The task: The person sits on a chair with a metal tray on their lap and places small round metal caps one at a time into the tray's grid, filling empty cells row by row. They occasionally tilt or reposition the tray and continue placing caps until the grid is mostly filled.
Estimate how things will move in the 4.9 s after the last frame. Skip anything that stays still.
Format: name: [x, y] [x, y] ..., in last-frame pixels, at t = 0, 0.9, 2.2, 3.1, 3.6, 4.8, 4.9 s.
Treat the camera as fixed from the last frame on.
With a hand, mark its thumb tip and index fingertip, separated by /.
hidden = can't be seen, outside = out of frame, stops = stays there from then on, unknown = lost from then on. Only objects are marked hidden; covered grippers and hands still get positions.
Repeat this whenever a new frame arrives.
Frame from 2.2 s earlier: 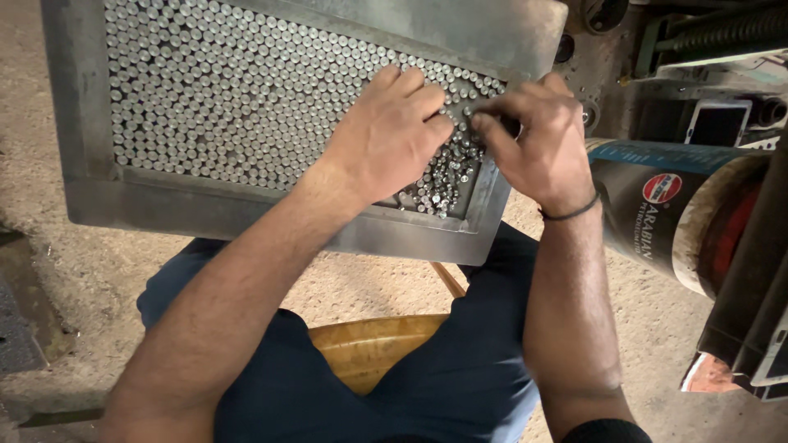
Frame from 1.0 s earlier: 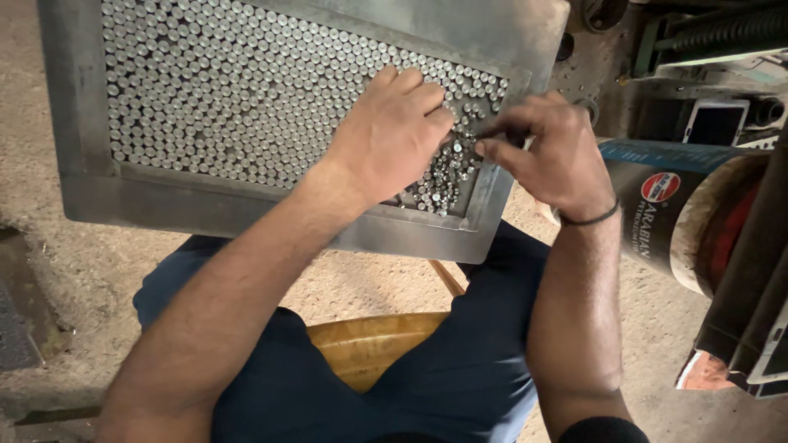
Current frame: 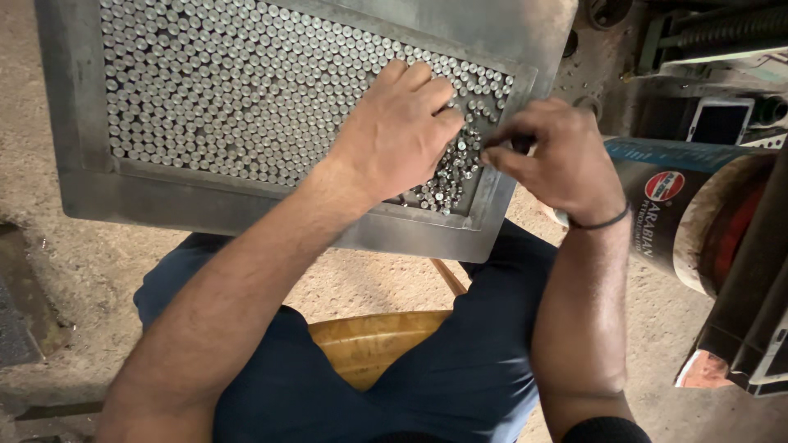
left hand: [440, 130]/[441, 126] [449, 129]/[444, 124] [445, 134]/[439, 131] [443, 139]/[435, 126] [430, 131]/[420, 119] [428, 149]/[424, 147] [432, 154]/[427, 154]
right hand: [490, 148]/[496, 134] [484, 123]/[487, 117] [487, 117]/[489, 108] [487, 130]/[490, 120] [480, 121]/[485, 110] [486, 142]/[492, 132] [490, 150]/[494, 138]

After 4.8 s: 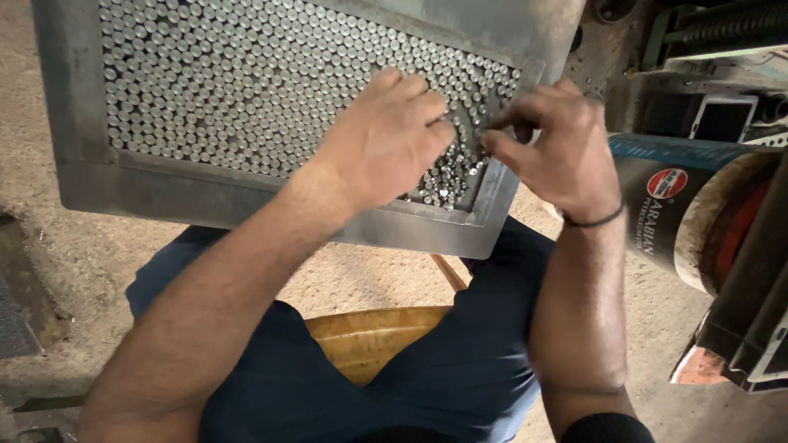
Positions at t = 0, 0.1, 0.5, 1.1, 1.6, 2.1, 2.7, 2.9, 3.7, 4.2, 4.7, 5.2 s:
small round metal cap: hidden hidden hidden hidden hidden [454, 142] [463, 124] hidden hidden hidden hidden hidden
left hand: [431, 143]/[427, 141] [435, 148]/[429, 148] [433, 148]/[432, 145] [437, 145]/[427, 126] [431, 149]/[428, 144] [430, 140]/[426, 134] [426, 146]/[424, 143] [423, 147]/[422, 144] [403, 153]/[409, 141] [409, 153]/[410, 149] [422, 161]/[419, 160] [411, 156]/[410, 154]
right hand: [490, 137]/[496, 127] [494, 144]/[497, 133] [489, 153]/[499, 138] [480, 129]/[484, 119] [498, 109]/[501, 101] [470, 147]/[474, 136] [470, 134]/[479, 125] [474, 139]/[477, 129] [468, 145]/[468, 135] [469, 156]/[472, 146] [461, 147]/[469, 138] [454, 148]/[461, 138]

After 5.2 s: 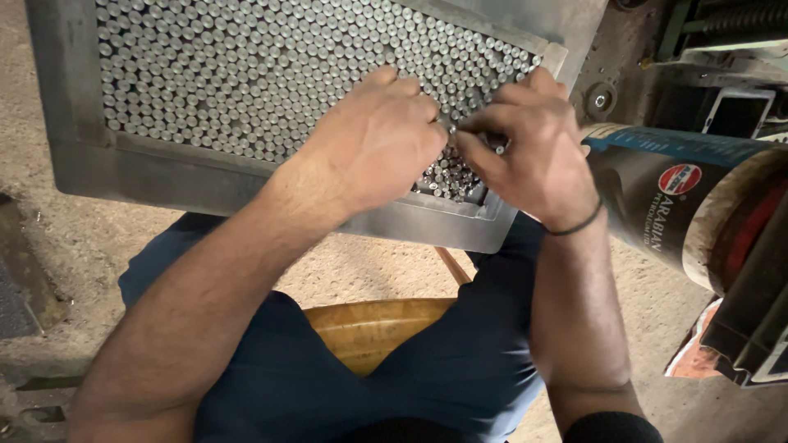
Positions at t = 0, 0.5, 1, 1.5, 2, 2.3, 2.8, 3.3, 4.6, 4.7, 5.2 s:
left hand: [420, 145]/[419, 143] [424, 152]/[420, 150] [436, 156]/[427, 155] [434, 156]/[428, 154] [447, 151]/[440, 146] [443, 149]/[441, 142] [440, 145]/[439, 140] [463, 146]/[463, 136] [455, 138]/[449, 136] [455, 152]/[447, 150] [448, 157]/[445, 152]
right hand: [465, 137]/[472, 128] [453, 125]/[464, 116] [479, 137]/[480, 125] [477, 139]/[480, 130] [479, 156]/[486, 140] [481, 151]/[492, 136] [488, 158]/[495, 142] [502, 137]/[511, 124] [513, 140]/[524, 127] [505, 153]/[516, 138] [482, 162]/[491, 149]

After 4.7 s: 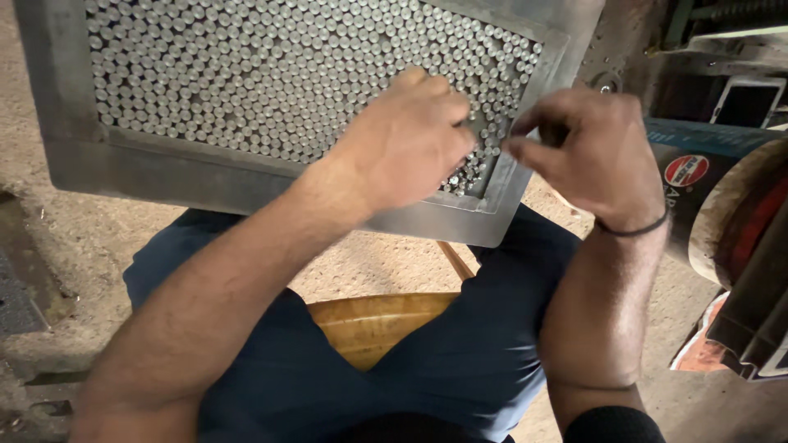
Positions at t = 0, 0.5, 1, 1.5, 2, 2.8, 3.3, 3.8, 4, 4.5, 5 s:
small round metal cap: hidden hidden hidden [482, 161] [715, 65] hidden hidden hidden hidden hidden hidden
left hand: [455, 144]/[447, 143] [447, 150]/[444, 145] [446, 137]/[443, 131] [461, 156]/[458, 150] [450, 134]/[443, 131] [439, 147]/[438, 143] [444, 148]/[438, 142] [455, 164]/[454, 158] [452, 151]/[452, 142] [448, 162]/[444, 157] [441, 155]/[433, 152]
right hand: [506, 145]/[517, 130] [483, 154]/[491, 141] [482, 150]/[494, 142] [488, 172]/[487, 153] [625, 84]/[625, 65] [473, 159]/[492, 146] [468, 171]/[476, 162] [475, 182]/[485, 169] [471, 165]/[489, 152] [482, 189]/[486, 177] [490, 172]/[497, 158]

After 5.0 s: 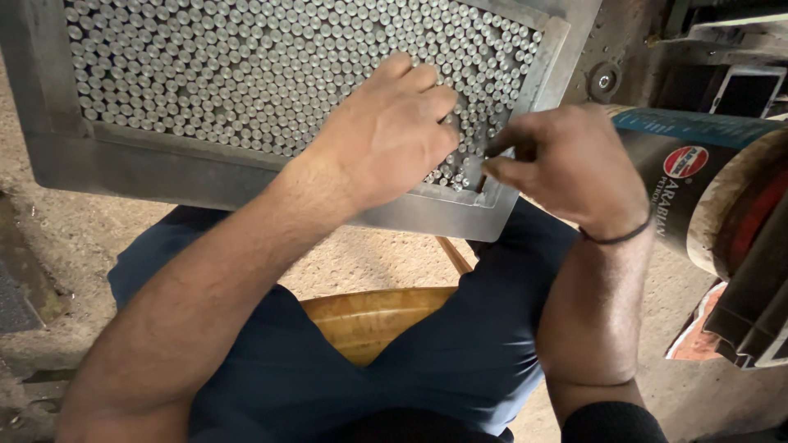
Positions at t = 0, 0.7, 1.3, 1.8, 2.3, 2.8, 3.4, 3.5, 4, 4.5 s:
left hand: [438, 148]/[430, 146] [436, 140]/[431, 137] [411, 155]/[406, 155] [406, 154]/[401, 159] [417, 170]/[413, 169] [413, 170]/[409, 170] [421, 162]/[417, 159] [422, 160]/[418, 156] [419, 172]/[413, 169] [415, 175]/[411, 173]
right hand: [488, 165]/[495, 150] [590, 66]/[606, 40] [472, 162]/[479, 149] [478, 189]/[477, 179] [465, 197]/[470, 185] [481, 176]/[494, 165] [469, 165]/[478, 155] [470, 171]/[477, 162] [473, 168]/[480, 158] [464, 165]/[475, 157]

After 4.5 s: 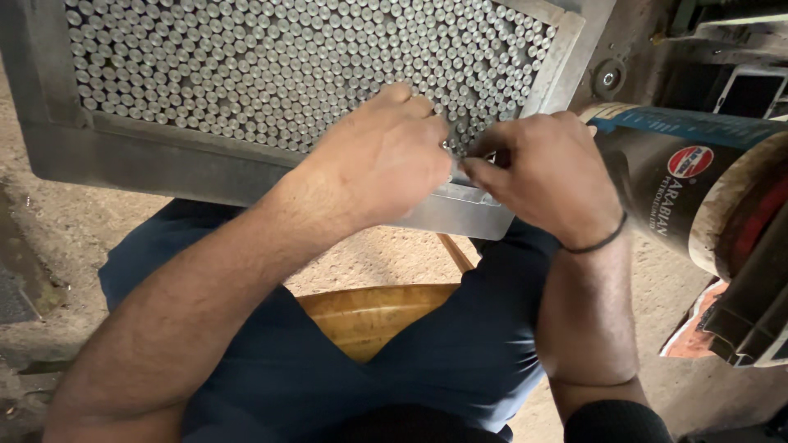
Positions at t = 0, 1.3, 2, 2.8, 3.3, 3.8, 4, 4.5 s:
small round metal cap: hidden hidden hidden hidden hidden [484, 131] [517, 98] hidden
left hand: [420, 170]/[416, 168] [440, 152]/[434, 149] [438, 139]/[433, 133] [430, 160]/[424, 157] [435, 162]/[428, 158] [445, 164]/[439, 162] [442, 161]/[437, 158] [434, 178]/[427, 178]
right hand: [470, 161]/[481, 153] [490, 151]/[499, 142] [470, 156]/[485, 150] [481, 146]/[483, 134] [464, 153]/[475, 143] [489, 126]/[500, 120] [524, 96]/[535, 94] [508, 163]/[523, 151]

